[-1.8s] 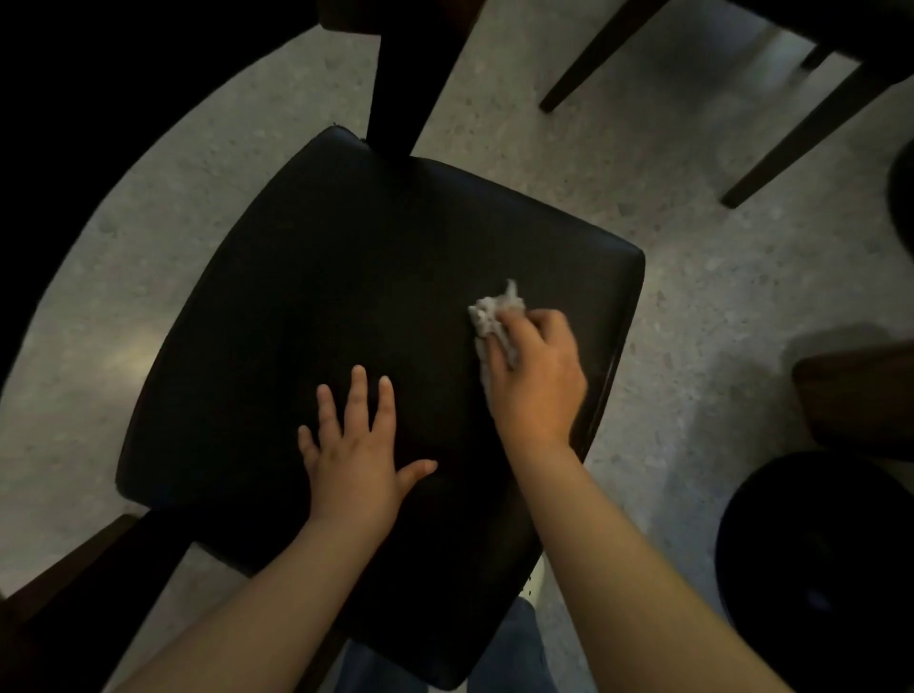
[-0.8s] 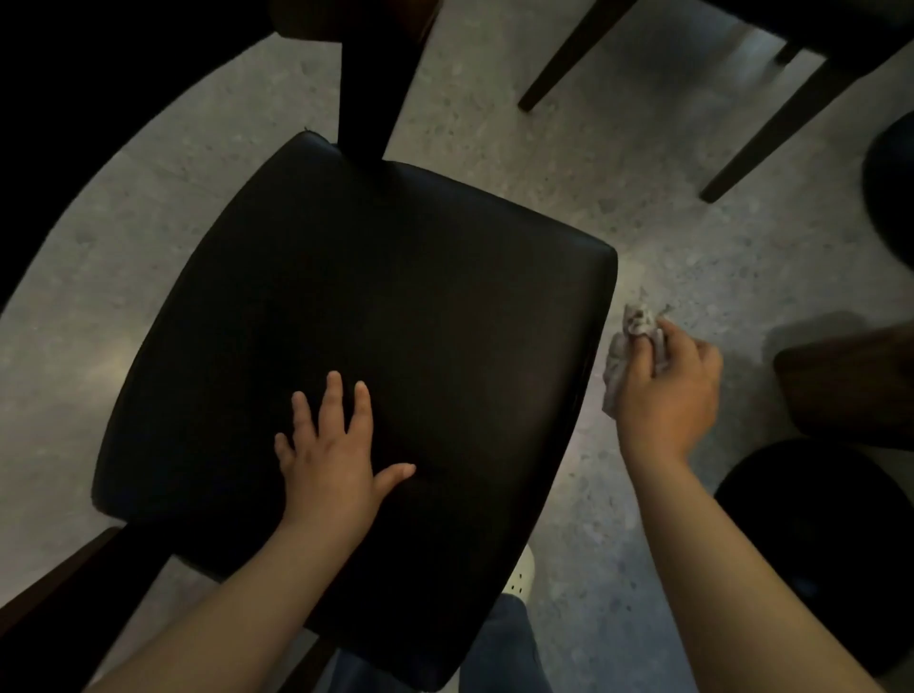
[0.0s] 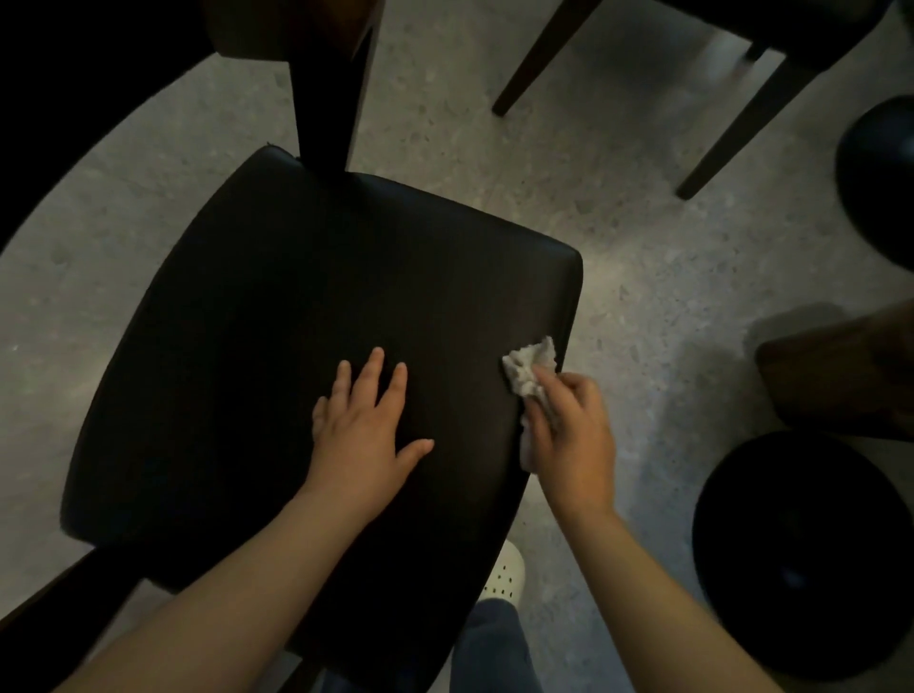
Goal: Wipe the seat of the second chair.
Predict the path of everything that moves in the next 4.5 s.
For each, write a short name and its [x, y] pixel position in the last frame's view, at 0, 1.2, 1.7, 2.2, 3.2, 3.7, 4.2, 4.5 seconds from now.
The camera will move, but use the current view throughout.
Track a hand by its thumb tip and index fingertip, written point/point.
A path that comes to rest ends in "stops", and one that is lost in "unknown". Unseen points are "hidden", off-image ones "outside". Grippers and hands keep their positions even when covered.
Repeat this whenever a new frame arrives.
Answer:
gray cleaning cloth: [530, 379] [509, 389] [405, 636] [504, 617] [568, 285] [562, 387] [544, 503] [535, 441]
left hand: [432, 435]/[400, 353] [422, 461]/[391, 381] outside/[288, 600] [326, 691]/[309, 599] [451, 453]/[416, 357] [452, 452]/[418, 356] [452, 454]/[417, 358] [440, 498]/[405, 408]
right hand: [532, 399]/[538, 366] [520, 418]/[516, 380] [415, 672]/[410, 630] [507, 601]/[514, 568] [577, 265]/[574, 249] [567, 370]/[555, 352] [550, 494]/[540, 469] [538, 438]/[533, 404]

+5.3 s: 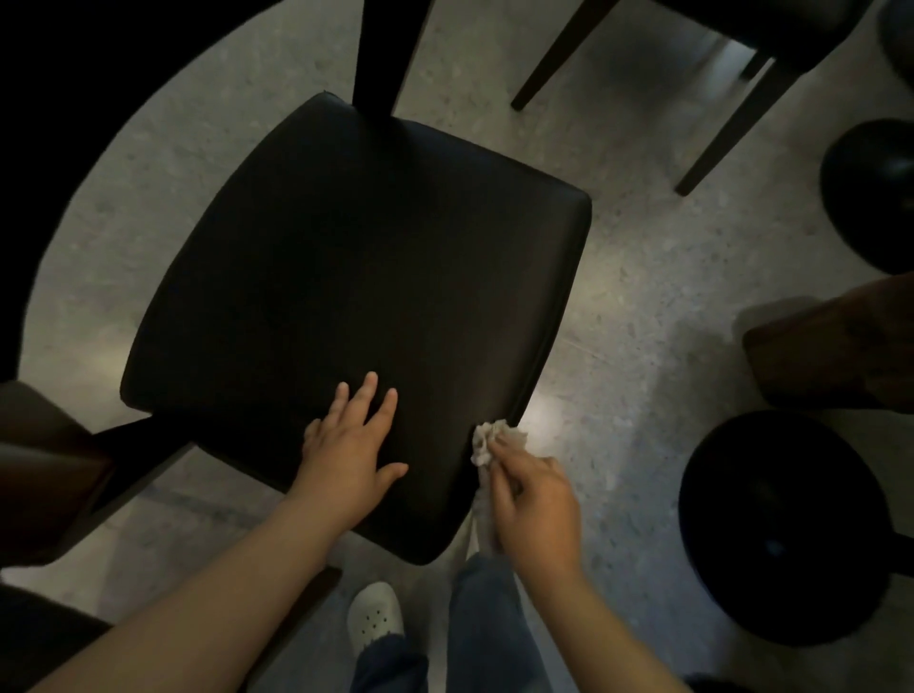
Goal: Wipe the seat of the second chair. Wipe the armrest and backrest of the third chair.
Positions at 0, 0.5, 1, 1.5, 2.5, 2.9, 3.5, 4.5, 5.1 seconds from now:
gray cleaning cloth: [491, 451] [470, 492] [445, 525] [425, 571] hidden hidden hidden hidden hidden
left hand: [407, 458]/[394, 379] [390, 468]/[383, 392] [359, 511]/[350, 432] [356, 510]/[351, 432] unknown
right hand: [493, 464]/[490, 434] [474, 509]/[474, 471] [441, 549]/[446, 504] [425, 588]/[422, 550] unknown

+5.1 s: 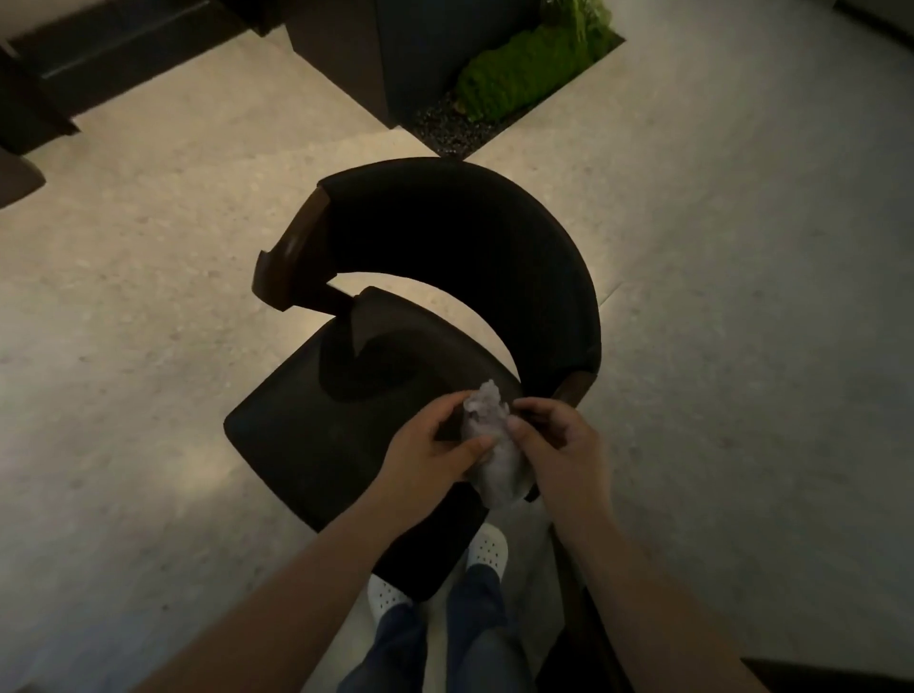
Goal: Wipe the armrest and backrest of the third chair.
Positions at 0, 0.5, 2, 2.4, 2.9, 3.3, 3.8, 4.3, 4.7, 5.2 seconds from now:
gray cleaning cloth: [494, 443] [475, 454] [542, 409] [508, 436] [533, 395] [514, 385] [563, 370] [566, 347] [582, 350] [553, 364]
left hand: [489, 440]/[481, 402] [477, 441]/[471, 410] [553, 410]/[547, 399] [510, 419]/[513, 422] [537, 395]/[539, 394] [515, 371]/[518, 367] [575, 375]/[568, 366] [565, 338]/[563, 326] [592, 355]/[594, 337] [550, 339]/[559, 331]
right hand: [514, 418]/[512, 402] [581, 441]/[587, 424] [579, 477]/[574, 461] [562, 470]/[559, 454] [562, 469]/[555, 454] [565, 460]/[560, 445] [553, 457]/[550, 442] [562, 425]/[564, 413] stops

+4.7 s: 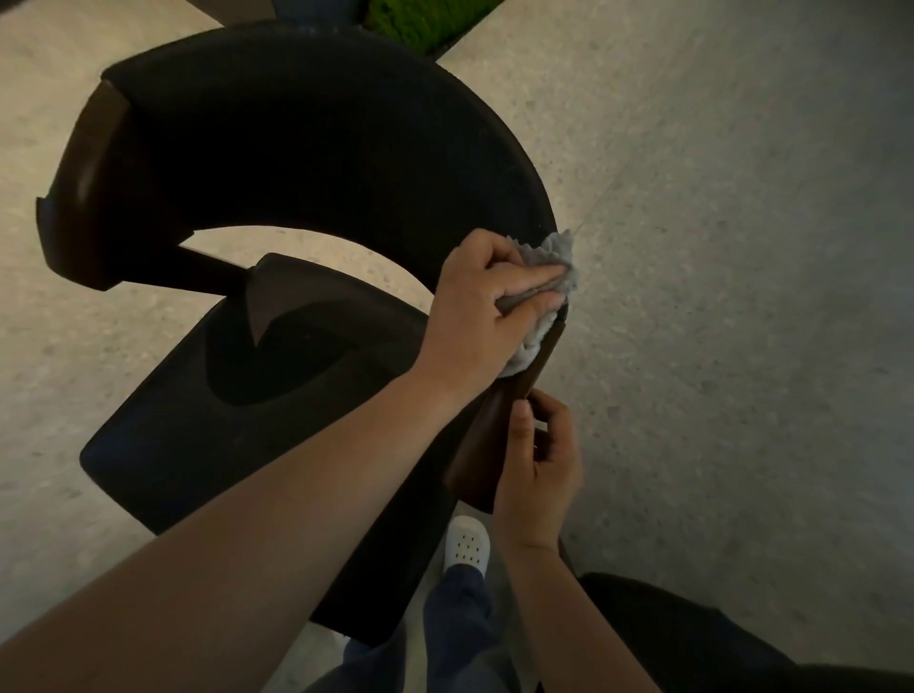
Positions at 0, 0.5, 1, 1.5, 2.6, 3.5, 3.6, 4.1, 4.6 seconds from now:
gray cleaning cloth: [538, 289] [498, 315] [527, 288] [501, 296] [522, 289] [481, 309] [471, 326] [457, 362] [539, 279]
left hand: [554, 295]/[554, 267] [489, 276]/[502, 265] [532, 270]/[529, 259] [504, 280]/[493, 277] [533, 263]/[512, 260] [477, 286]/[479, 284] [469, 301]/[472, 300] [468, 341]/[461, 323] [542, 277]/[545, 247]
right hand: [524, 406]/[521, 388] [523, 405]/[522, 389] [558, 382]/[534, 380] [548, 389]/[522, 390] [553, 395]/[518, 392] [542, 396]/[523, 392] stops

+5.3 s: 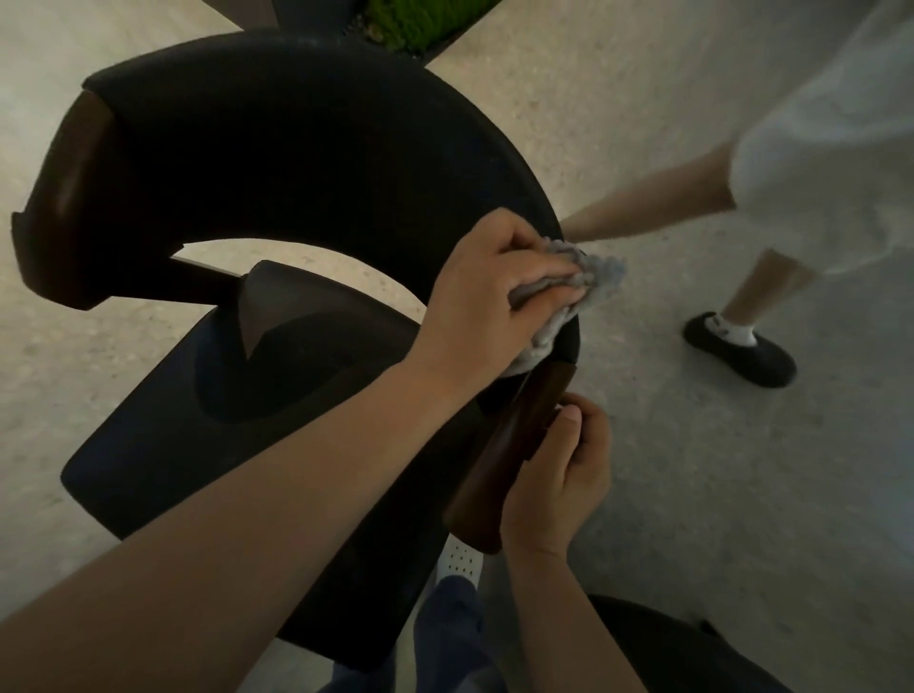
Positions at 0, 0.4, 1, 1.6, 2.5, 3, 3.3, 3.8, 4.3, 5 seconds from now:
gray cleaning cloth: [560, 291] [527, 290] [529, 263] [466, 318] [440, 345] [511, 267] [537, 255] [512, 234] [458, 295] [462, 311]
left hand: [567, 287]/[565, 261] [528, 269]/[519, 267] [544, 259]/[530, 256] [472, 298]/[473, 296] [443, 326]/[440, 312] [526, 240]/[522, 224] [558, 235]/[541, 232] [527, 209]/[503, 207] [461, 272]/[450, 282] [460, 284]/[462, 295]
right hand: [573, 415]/[549, 399] [571, 404]/[552, 394] [568, 405]/[546, 395] [564, 406]/[542, 401] [564, 404]/[543, 399] [583, 352]/[560, 353] stops

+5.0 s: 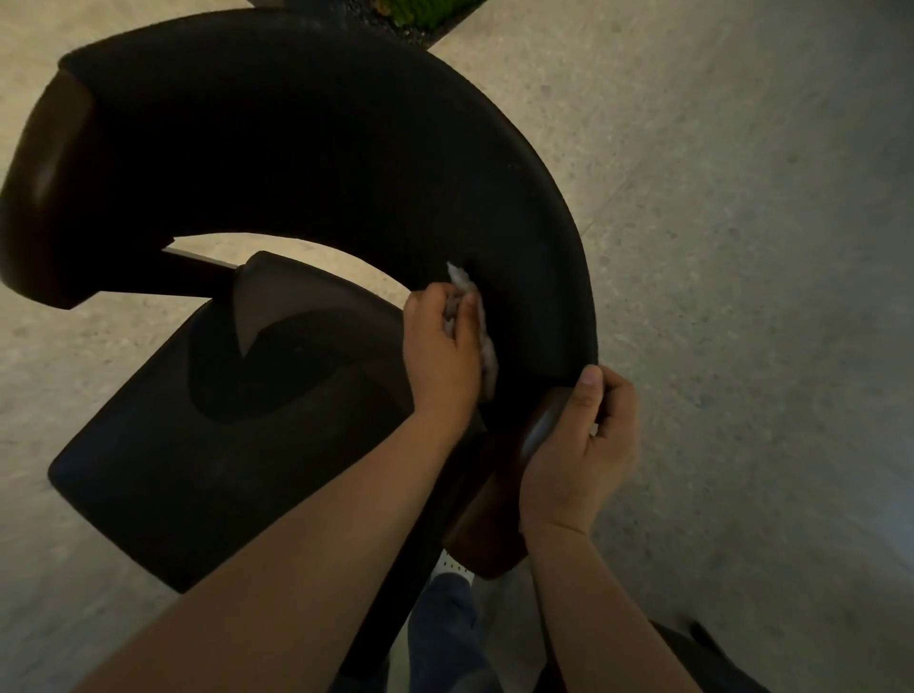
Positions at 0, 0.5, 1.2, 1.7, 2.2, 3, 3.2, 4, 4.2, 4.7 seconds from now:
gray cleaning cloth: [470, 323] [450, 377] [485, 243] [519, 207] [501, 226] [460, 293] [451, 306] [451, 259] [467, 212] [494, 211]
left hand: [469, 294]/[470, 306] [448, 352]/[450, 355] [492, 214]/[485, 208] [536, 183]/[518, 192] [502, 195]/[496, 202] [453, 270]/[457, 268] [439, 283]/[439, 275] [455, 265]/[411, 212] [474, 223]/[426, 153] [496, 185]/[472, 165]
right hand: [600, 380]/[577, 373] [601, 377]/[575, 371] [590, 294]/[573, 305] stops

